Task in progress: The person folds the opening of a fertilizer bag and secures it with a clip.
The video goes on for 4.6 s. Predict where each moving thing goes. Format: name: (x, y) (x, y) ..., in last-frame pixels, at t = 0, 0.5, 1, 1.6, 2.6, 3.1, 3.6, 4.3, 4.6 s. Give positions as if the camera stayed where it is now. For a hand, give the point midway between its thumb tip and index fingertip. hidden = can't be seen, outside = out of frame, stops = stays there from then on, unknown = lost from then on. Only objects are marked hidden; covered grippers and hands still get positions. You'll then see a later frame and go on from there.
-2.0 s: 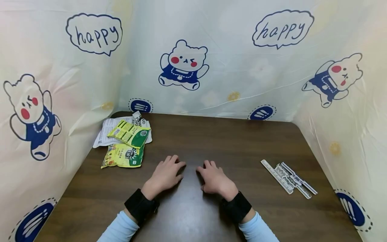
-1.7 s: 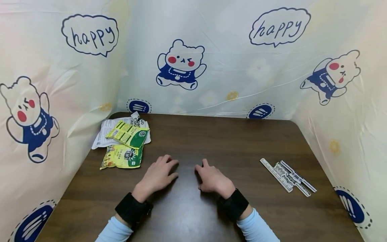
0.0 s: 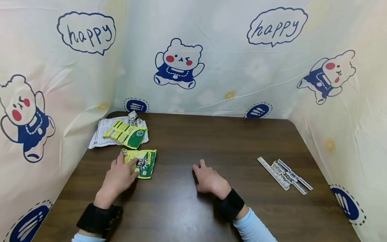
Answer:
yellow and green fertilizer bag: (137, 163) (139, 163) (144, 162) (155, 161) (166, 160) (174, 158) (184, 157) (187, 156) (189, 156)
left hand: (132, 167) (131, 166) (139, 166) (150, 165) (163, 163) (171, 161) (183, 161) (178, 158) (181, 157)
right hand: (189, 177) (189, 176) (189, 176) (189, 177) (188, 170) (189, 168) stops

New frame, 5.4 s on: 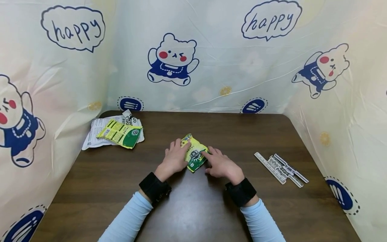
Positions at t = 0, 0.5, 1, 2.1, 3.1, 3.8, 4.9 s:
left hand: (184, 153) (189, 158) (192, 167) (184, 156) (185, 143) (188, 145) (190, 151)
right hand: (197, 161) (200, 161) (201, 159) (199, 153) (200, 145) (203, 144) (201, 152)

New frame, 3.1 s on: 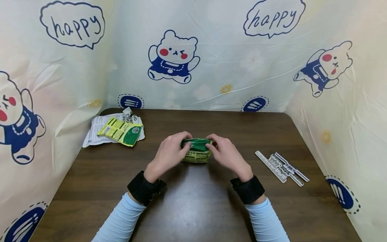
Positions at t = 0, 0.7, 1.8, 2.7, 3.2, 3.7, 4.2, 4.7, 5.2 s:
left hand: (186, 142) (188, 143) (191, 150) stops
right hand: (200, 144) (204, 142) (202, 150) (202, 151) (202, 152) (202, 151) (197, 151) (198, 151) (194, 151)

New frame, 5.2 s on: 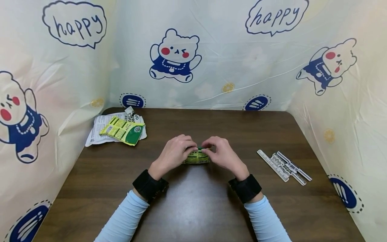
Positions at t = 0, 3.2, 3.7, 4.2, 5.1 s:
right hand: (196, 150) (198, 152) (200, 152) (202, 152) (204, 152)

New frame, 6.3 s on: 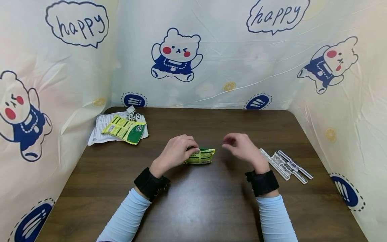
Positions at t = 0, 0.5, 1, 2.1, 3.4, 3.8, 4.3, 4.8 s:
long white sealing clip: (275, 164) (275, 164) (272, 164) (255, 162) (238, 148) (235, 144) (231, 147) (228, 148)
right hand: (218, 145) (258, 149) (259, 155) (248, 152) (231, 149) (229, 146) (225, 149) (220, 150)

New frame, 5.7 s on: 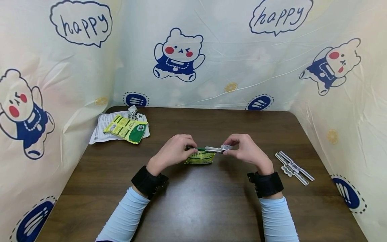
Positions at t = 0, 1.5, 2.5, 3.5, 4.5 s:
long white sealing clip: (226, 149) (221, 148) (220, 149) stops
right hand: (218, 151) (213, 150) (212, 151) stops

